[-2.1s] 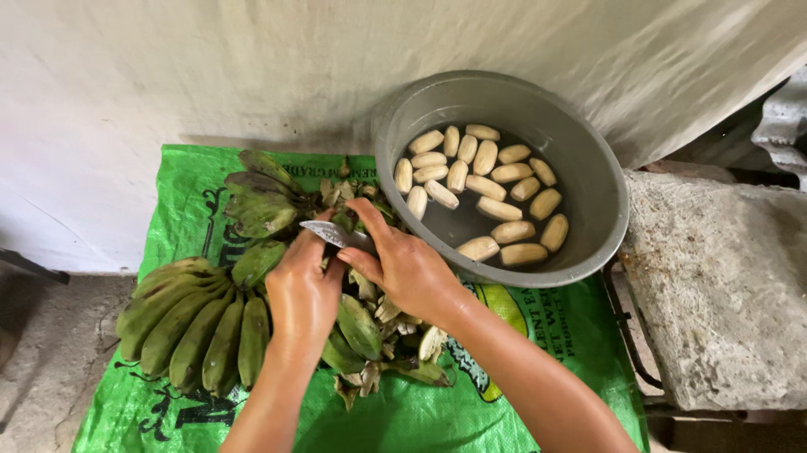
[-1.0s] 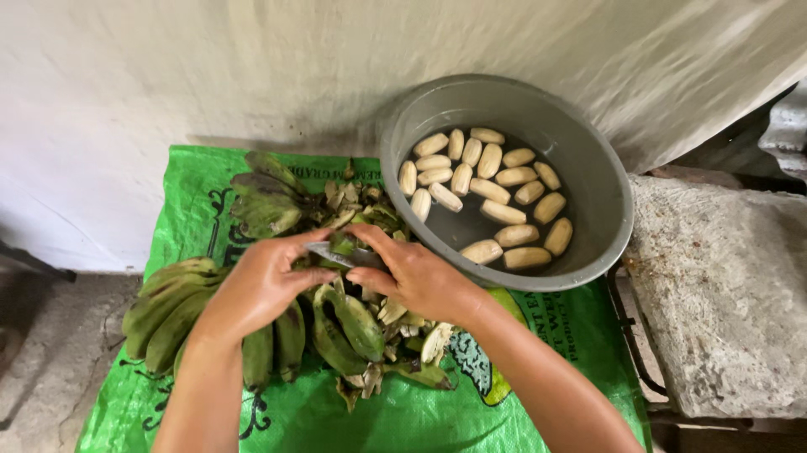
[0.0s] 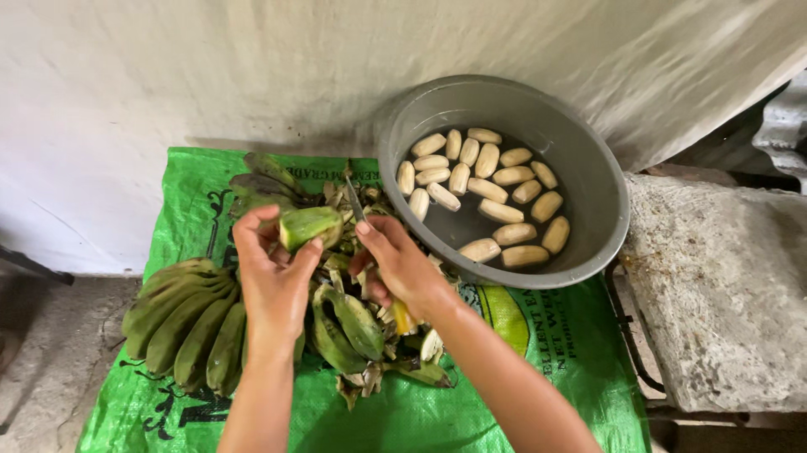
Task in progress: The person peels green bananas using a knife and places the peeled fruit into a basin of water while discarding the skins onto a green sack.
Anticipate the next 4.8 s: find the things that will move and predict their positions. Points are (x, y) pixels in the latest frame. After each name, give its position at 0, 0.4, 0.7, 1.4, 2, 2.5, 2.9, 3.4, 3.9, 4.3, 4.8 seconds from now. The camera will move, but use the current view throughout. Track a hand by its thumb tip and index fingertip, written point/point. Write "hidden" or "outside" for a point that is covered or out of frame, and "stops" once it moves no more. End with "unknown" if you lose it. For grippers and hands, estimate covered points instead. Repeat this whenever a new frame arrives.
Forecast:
knife with yellow handle: (371, 239) (387, 235) (389, 237) (379, 264) (377, 264) (373, 259) (363, 259) (384, 271) (381, 246) (384, 253) (382, 254)
single green banana: (310, 226) (336, 224) (342, 235) (337, 211) (339, 213) (334, 217) (332, 230) (343, 226) (350, 222) (351, 226) (351, 235)
left hand: (320, 241)/(284, 213) (341, 248)/(313, 222) (336, 243)/(340, 226) (330, 219)/(337, 209) (336, 221)/(344, 212) (346, 235)/(340, 213) (335, 239)/(338, 227) (346, 240)/(350, 223) (360, 244)/(350, 210) (354, 249)/(336, 213) (356, 255)/(337, 220)
right hand: (362, 223)/(360, 227) (360, 228)/(362, 223) (359, 236)/(361, 223) (386, 240)/(365, 221) (382, 246)/(367, 218) (376, 249)/(362, 231) (362, 258)/(368, 232) (384, 248)/(367, 223) (382, 236)/(374, 217) (386, 240)/(372, 226) (382, 243)/(372, 224)

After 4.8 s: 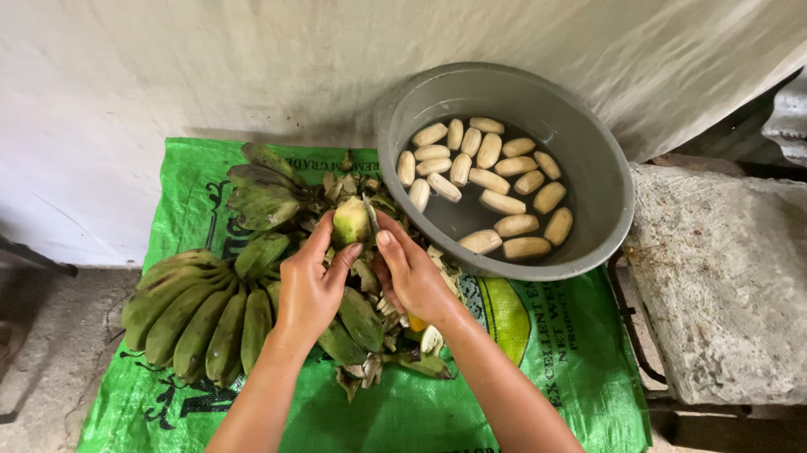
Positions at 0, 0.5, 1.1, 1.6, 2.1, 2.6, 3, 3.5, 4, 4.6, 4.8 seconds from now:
knife with yellow handle: (382, 244) (401, 270) (377, 264) (377, 255) (357, 256) (350, 260) (362, 253) (358, 250) (362, 247) (369, 246) (374, 240)
single green banana: (351, 225) (338, 235) (322, 206) (328, 211) (331, 211) (332, 221) (333, 218) (331, 216) (337, 225) (340, 227) (343, 221)
left hand: (356, 245)/(337, 210) (335, 250)/(337, 217) (310, 219)/(313, 194) (319, 214)/(327, 200) (320, 214)/(330, 203) (323, 227)/(331, 209) (332, 227)/(324, 202) (336, 234)/(320, 201) (338, 237)/(324, 204) (348, 245)/(333, 201) (352, 243)/(334, 197)
right hand: (382, 233)/(373, 214) (390, 228)/(389, 282) (370, 243)/(373, 216) (373, 247)/(370, 224) (351, 263)/(363, 216) (348, 270)/(361, 220) (365, 260)/(363, 230) (359, 256)/(362, 214) (368, 250)/(370, 227) (370, 252)/(367, 217) (374, 241)/(372, 220)

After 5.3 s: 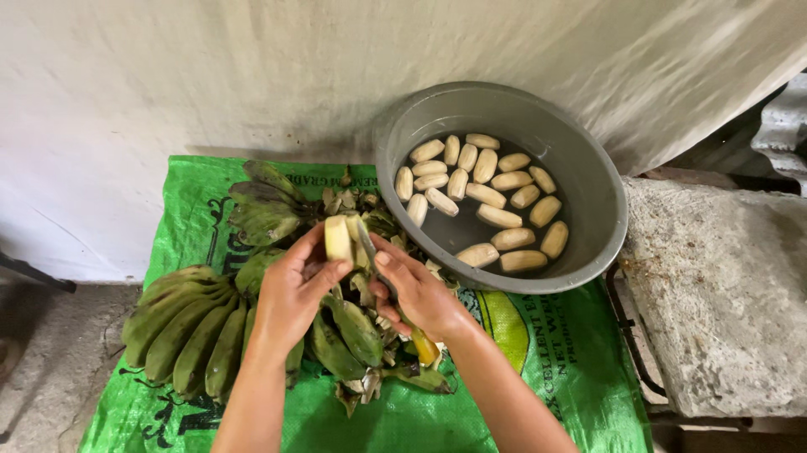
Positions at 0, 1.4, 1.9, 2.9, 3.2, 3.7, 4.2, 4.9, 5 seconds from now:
knife with yellow handle: (390, 284) (358, 268) (353, 281) (355, 269) (357, 269) (384, 276) (400, 295) (351, 287) (351, 287)
single green banana: (338, 243) (329, 266) (319, 240) (321, 251) (327, 253) (336, 261) (332, 256) (318, 248) (320, 248)
left hand: (343, 260)/(333, 225) (331, 271)/(329, 246) (307, 256)/(313, 232) (321, 260)/(322, 243) (324, 257)/(322, 237) (331, 262)/(332, 241) (329, 252)/(336, 249) (298, 247)/(318, 243) (299, 248)/(319, 244)
right hand: (380, 256)/(366, 235) (356, 285)/(355, 238) (352, 291)/(359, 254) (349, 279)/(351, 230) (355, 277)/(358, 237) (381, 277)/(368, 259) (382, 261)/(369, 275) (345, 294)/(359, 248) (345, 297)/(359, 249)

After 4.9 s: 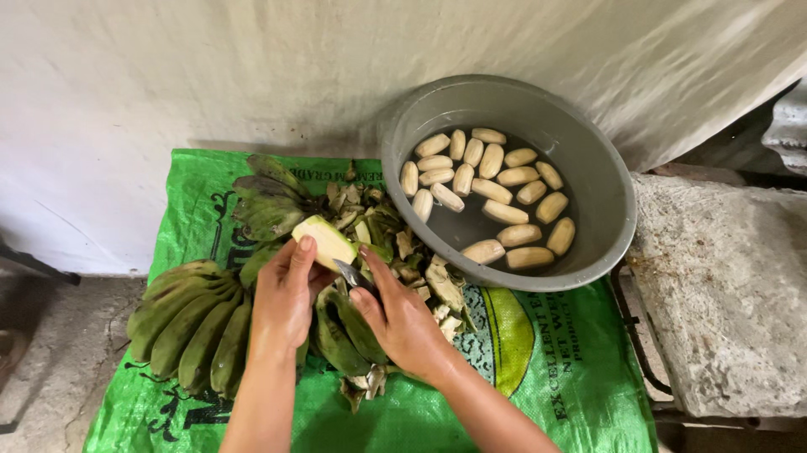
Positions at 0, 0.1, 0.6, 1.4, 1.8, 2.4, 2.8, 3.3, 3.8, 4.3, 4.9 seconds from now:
knife with yellow handle: (357, 282) (357, 282) (362, 272) (368, 264) (369, 261) (363, 252) (368, 255) (379, 263) (364, 265) (378, 265) (380, 269)
single green banana: (324, 242) (326, 241) (325, 242) (343, 241) (347, 242) (346, 245) (340, 247) (323, 236) (330, 239) (336, 239) (337, 257)
left hand: (304, 240)/(324, 236) (304, 241)/(325, 238) (304, 240)/(327, 238) (349, 258)/(337, 222) (357, 261)/(344, 222) (349, 260)/(336, 223) (348, 264)/(337, 229) (313, 239)/(319, 223) (326, 246)/(328, 229) (344, 255)/(338, 218) (338, 273)/(335, 234)
right hand: (351, 289)/(365, 242) (351, 292)/(366, 244) (361, 282)/(366, 239) (366, 274)/(374, 222) (367, 269)/(369, 220) (365, 258)/(366, 227) (366, 254)/(366, 234) (371, 259)/(367, 239) (361, 274)/(364, 231) (371, 265)/(367, 236) (375, 274)/(365, 257)

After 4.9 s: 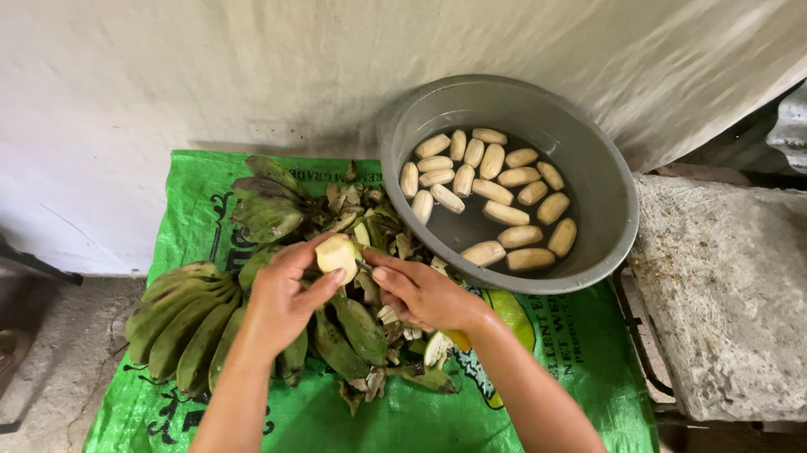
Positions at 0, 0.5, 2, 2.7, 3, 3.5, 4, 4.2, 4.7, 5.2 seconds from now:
knife with yellow handle: (380, 269) (379, 258) (400, 290) (357, 260) (353, 262) (357, 264) (359, 264) (360, 259) (374, 252) (371, 254)
single green banana: (337, 257) (346, 240) (335, 239) (323, 228) (321, 231) (327, 239) (332, 233) (330, 233) (341, 236) (344, 232)
left hand: (338, 273)/(334, 233) (346, 251)/(347, 233) (341, 242)/(332, 224) (313, 222)/(309, 222) (313, 227)/(312, 223) (318, 233)/(326, 225) (332, 240)/(323, 218) (340, 243)/(326, 215) (345, 239)/(341, 221) (352, 249)/(341, 220)
right hand: (375, 274)/(364, 257) (374, 263)/(367, 229) (384, 254)/(365, 238) (357, 269)/(364, 232) (349, 273)/(356, 231) (353, 270)/(353, 232) (355, 272)/(359, 225) (354, 262)/(357, 220) (374, 257)/(372, 239) (373, 257)/(370, 229)

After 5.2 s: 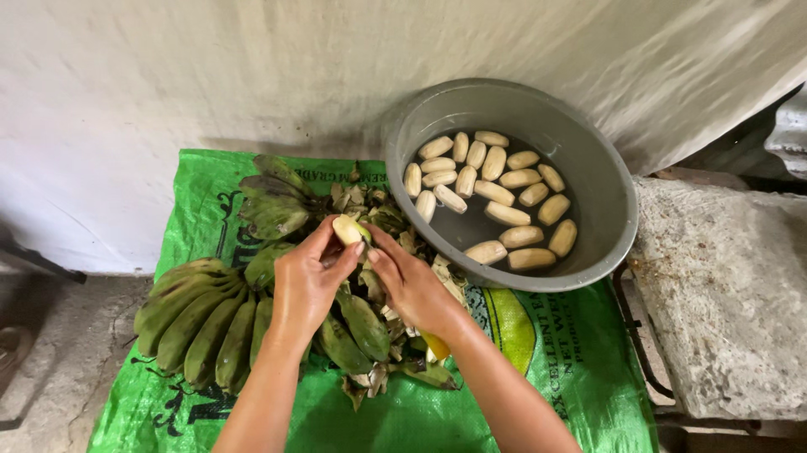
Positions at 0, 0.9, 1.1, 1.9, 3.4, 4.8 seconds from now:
knife with yellow handle: (376, 254) (389, 256) (369, 257) (373, 247) (363, 265) (370, 268)
single green banana: (349, 233) (337, 230) (348, 238) (359, 237) (331, 232) (338, 239)
left hand: (358, 249)/(347, 220) (333, 238)/(332, 209) (346, 251)/(345, 215) (362, 252)/(350, 211) (320, 233)/(326, 219) (332, 246)/(334, 217)
right hand: (378, 257)/(375, 230) (382, 253)/(384, 231) (369, 265)/(373, 225) (367, 246)/(363, 214) (361, 277)/(372, 230) (365, 283)/(367, 231)

